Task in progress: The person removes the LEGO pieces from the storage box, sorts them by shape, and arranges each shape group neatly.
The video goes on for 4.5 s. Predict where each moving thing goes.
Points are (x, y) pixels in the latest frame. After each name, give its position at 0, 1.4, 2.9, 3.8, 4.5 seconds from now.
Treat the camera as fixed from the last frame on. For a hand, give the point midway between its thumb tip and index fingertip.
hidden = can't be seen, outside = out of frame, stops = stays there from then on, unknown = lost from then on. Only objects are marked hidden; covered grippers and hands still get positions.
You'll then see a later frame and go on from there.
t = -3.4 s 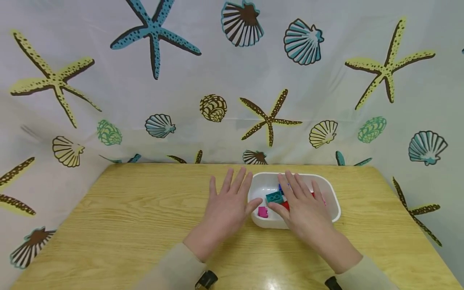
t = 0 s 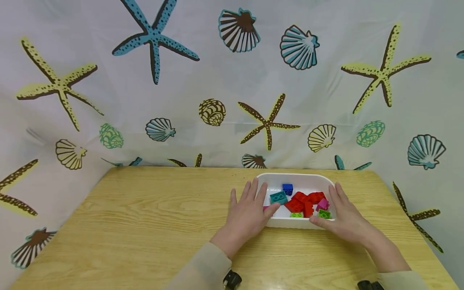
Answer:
teal LEGO brick: (278, 198) (278, 198) (281, 195) (270, 179) (246, 180)

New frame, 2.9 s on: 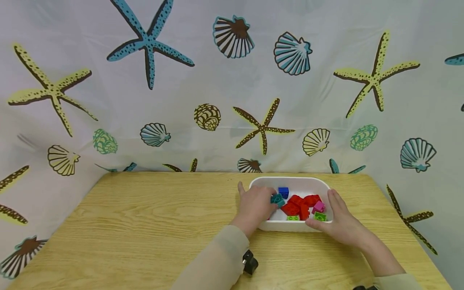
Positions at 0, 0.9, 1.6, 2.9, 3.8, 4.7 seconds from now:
teal LEGO brick: (277, 200) (266, 184) (243, 185) (231, 196) (236, 198) (236, 199)
left hand: (260, 194) (251, 178) (230, 174) (222, 192) (227, 193) (226, 190)

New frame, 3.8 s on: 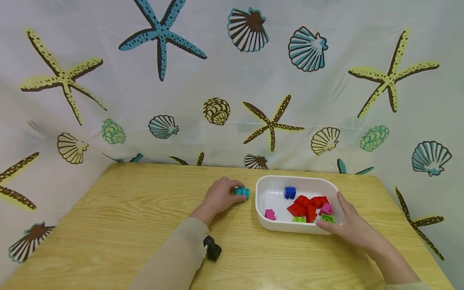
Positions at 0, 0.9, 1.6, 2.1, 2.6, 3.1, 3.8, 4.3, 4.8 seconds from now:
left hand: (232, 188) (232, 185) (252, 175) (276, 186) (284, 196) (283, 201) (278, 203) stops

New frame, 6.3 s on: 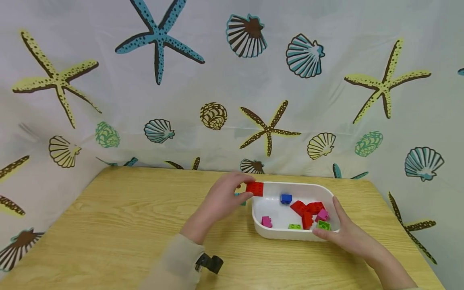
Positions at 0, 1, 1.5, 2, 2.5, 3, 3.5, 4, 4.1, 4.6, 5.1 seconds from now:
red curved LEGO brick: (254, 189) (222, 193) (221, 198) stops
left hand: (240, 184) (211, 187) (210, 192) (211, 192) (210, 190) (220, 180) (243, 178) (268, 185) (271, 186) (282, 191) (284, 194)

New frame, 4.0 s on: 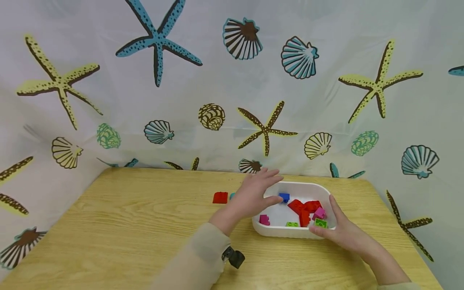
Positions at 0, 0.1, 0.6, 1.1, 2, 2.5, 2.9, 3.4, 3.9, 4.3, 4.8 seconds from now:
red curved LEGO brick: (296, 206) (296, 206) (296, 206) (296, 206) (296, 206) (296, 207) (295, 207) (296, 207) (297, 201) (293, 197) (280, 194)
left hand: (266, 184) (269, 185) (279, 190) (281, 193) (283, 199) (281, 199) (278, 201) (278, 202) (278, 195) (275, 191) (262, 189)

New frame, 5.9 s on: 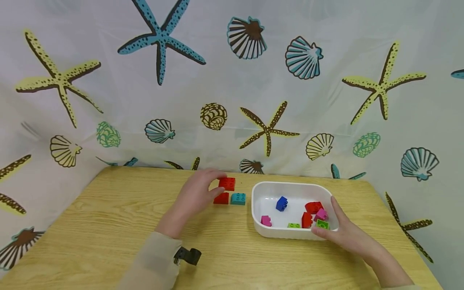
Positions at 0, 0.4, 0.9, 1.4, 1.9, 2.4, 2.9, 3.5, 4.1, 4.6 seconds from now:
red curved LEGO brick: (227, 184) (215, 185) (207, 189) (204, 195) stops
left hand: (214, 179) (203, 180) (197, 183) (195, 189) (194, 191) (194, 190) (197, 182) (218, 175) (255, 180) (280, 191)

